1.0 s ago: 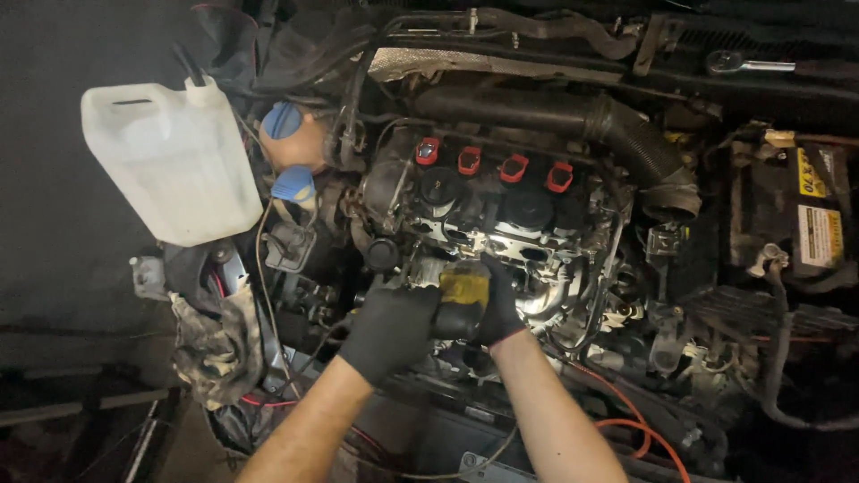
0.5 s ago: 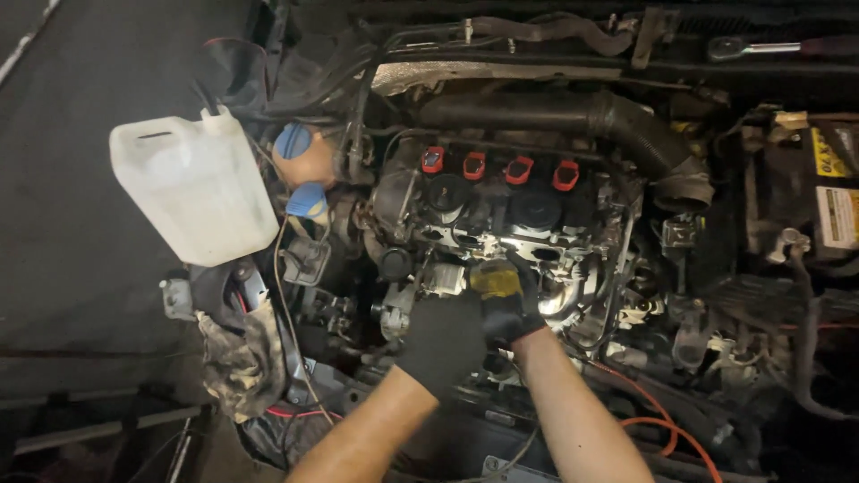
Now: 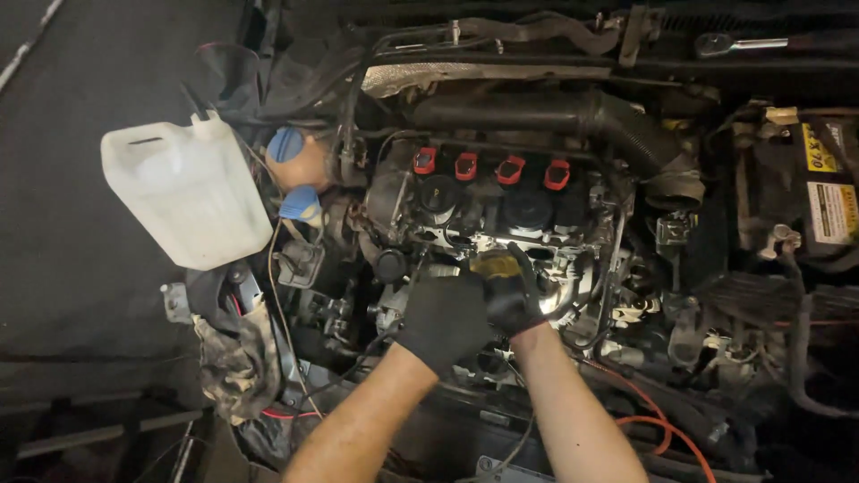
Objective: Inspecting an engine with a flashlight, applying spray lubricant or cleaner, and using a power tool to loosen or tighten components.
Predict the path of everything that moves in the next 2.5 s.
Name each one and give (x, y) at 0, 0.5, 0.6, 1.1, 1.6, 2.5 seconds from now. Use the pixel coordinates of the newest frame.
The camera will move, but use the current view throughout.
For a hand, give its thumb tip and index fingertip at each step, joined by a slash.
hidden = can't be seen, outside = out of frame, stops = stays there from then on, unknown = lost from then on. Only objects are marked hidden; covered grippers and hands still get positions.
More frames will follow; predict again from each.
yellow and black cordless impact driver: (495, 279) (492, 281) (491, 283) (454, 295) (442, 298) (467, 322)
left hand: (486, 310)/(476, 304) (483, 305)/(467, 316) (478, 307)/(463, 321) (443, 340)/(419, 316) (430, 345)/(411, 316) (463, 364)/(438, 345)
right hand: (512, 246)/(489, 253) (503, 249)/(487, 254) (501, 249)/(482, 255) (476, 249)/(453, 265) (487, 248)/(457, 264) (484, 262)/(463, 286)

